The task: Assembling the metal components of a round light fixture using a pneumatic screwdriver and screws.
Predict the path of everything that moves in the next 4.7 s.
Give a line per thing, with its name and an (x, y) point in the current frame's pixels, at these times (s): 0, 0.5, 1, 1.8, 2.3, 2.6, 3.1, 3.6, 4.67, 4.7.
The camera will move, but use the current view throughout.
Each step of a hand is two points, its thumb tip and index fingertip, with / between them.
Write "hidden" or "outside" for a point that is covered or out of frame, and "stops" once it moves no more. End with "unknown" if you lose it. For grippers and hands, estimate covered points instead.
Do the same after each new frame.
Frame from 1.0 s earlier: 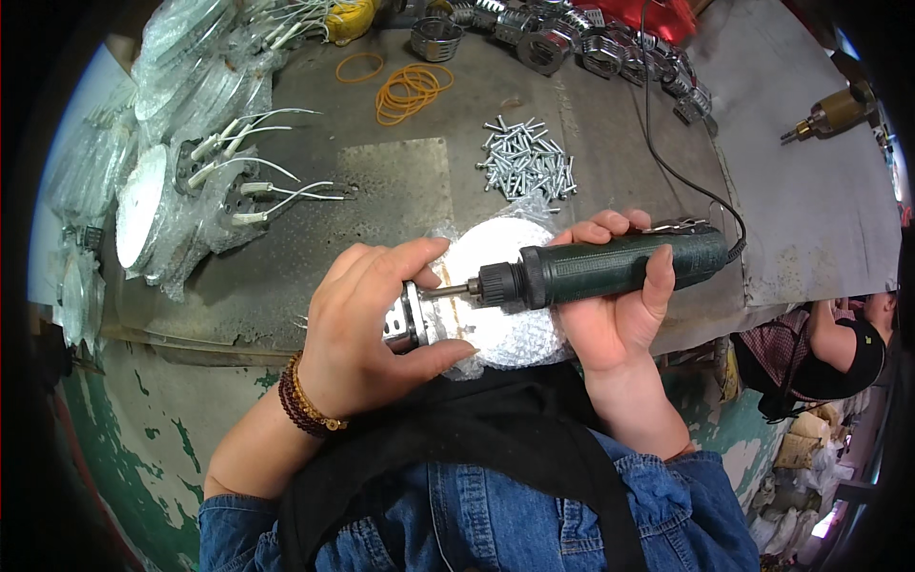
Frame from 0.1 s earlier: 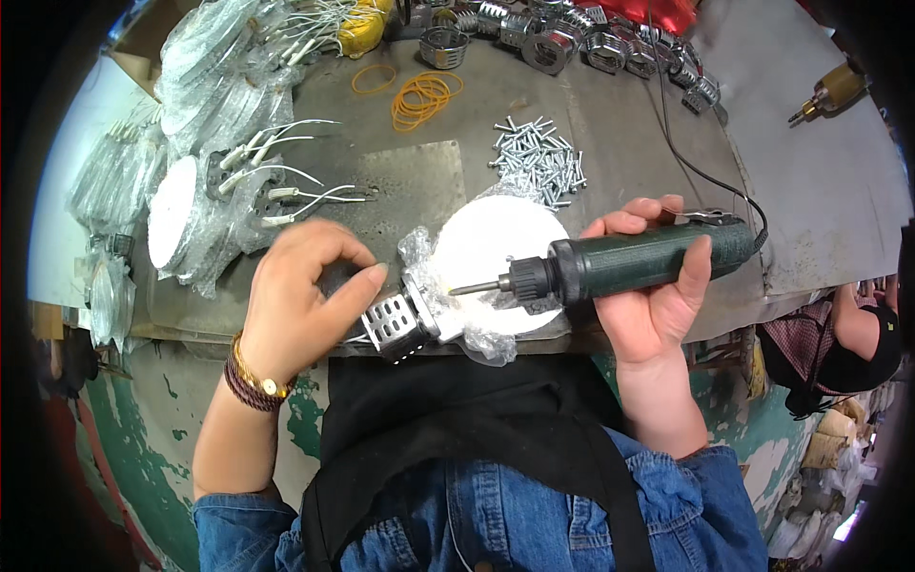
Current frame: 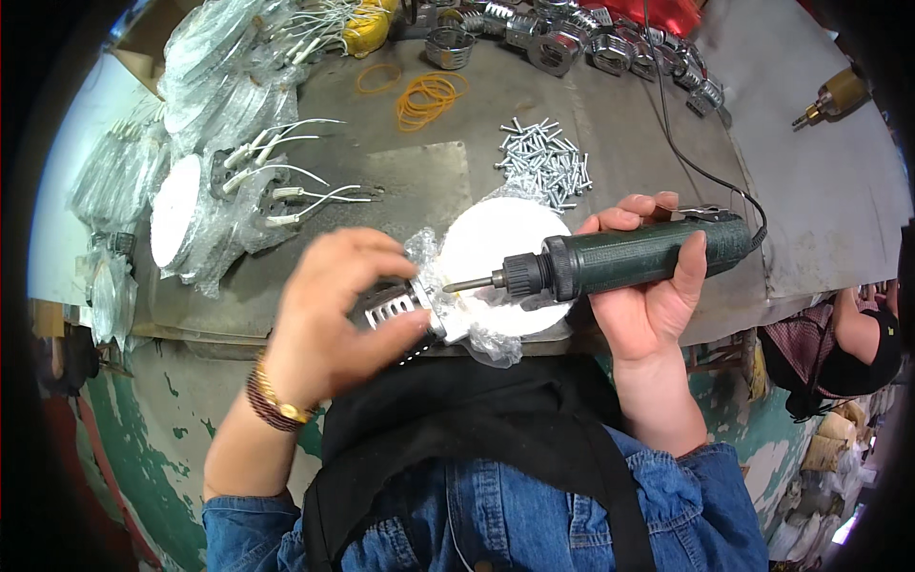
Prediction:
dark green powered screwdriver: (626, 259) (615, 264) (610, 268) (611, 267) (651, 294) (632, 289) (620, 289) (627, 284) (715, 242) (715, 242)
bubble-wrapped round light fixture with metal socket: (489, 277) (500, 306) (502, 304) (503, 304) (507, 299) (507, 298) (507, 298) (512, 293) (432, 300) (400, 313)
left hand: (414, 313)/(405, 270) (442, 360)/(454, 278) (456, 359)/(453, 281) (454, 350)/(456, 281) (450, 342)/(451, 306) (453, 337)/(457, 298) (468, 327)/(461, 298) (463, 327)/(463, 292) (402, 419)/(379, 342) (439, 436)/(407, 334)
right hand: (710, 248)/(676, 197) (690, 251)/(664, 205) (685, 255)/(660, 209) (678, 255)/(659, 214) (735, 305)/(708, 224) (697, 290)/(681, 221) (683, 283)/(668, 237) (698, 283)/(677, 233) (407, 353)/(390, 193) (375, 363)/(388, 160)

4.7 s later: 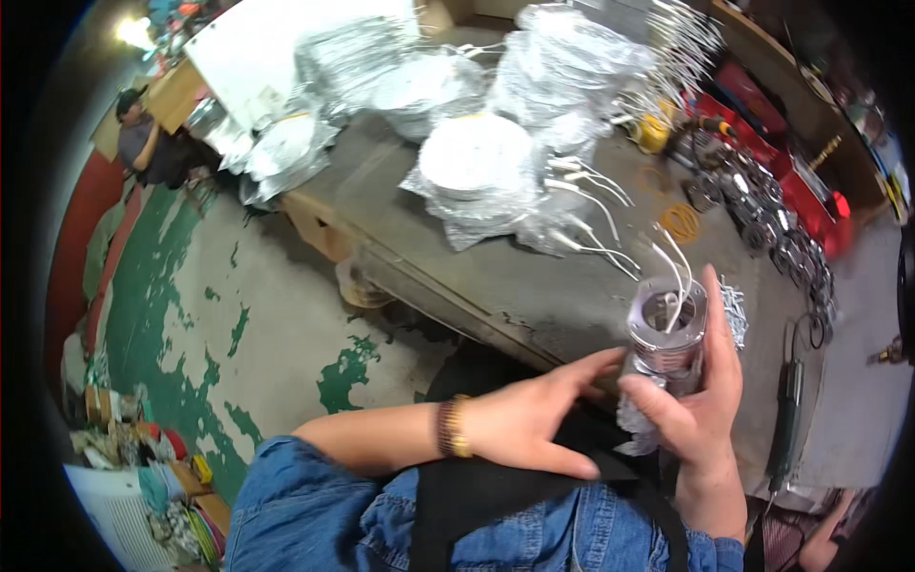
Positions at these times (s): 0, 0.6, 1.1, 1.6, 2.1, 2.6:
bubble-wrapped round light fixture with metal socket: (661, 360) (302, 160) (275, 149) (284, 145) stops
left hand: (597, 457)/(621, 375) (278, 147)/(295, 138) (278, 132)/(253, 122) (497, 193)/(508, 147) (466, 135)/(421, 108) (495, 407)/(496, 385)
right hand: (621, 382)/(699, 271) (640, 379)/(655, 353) (648, 371)/(661, 349) (708, 366)/(717, 356) (703, 367)/(711, 357) (598, 442)/(590, 421)

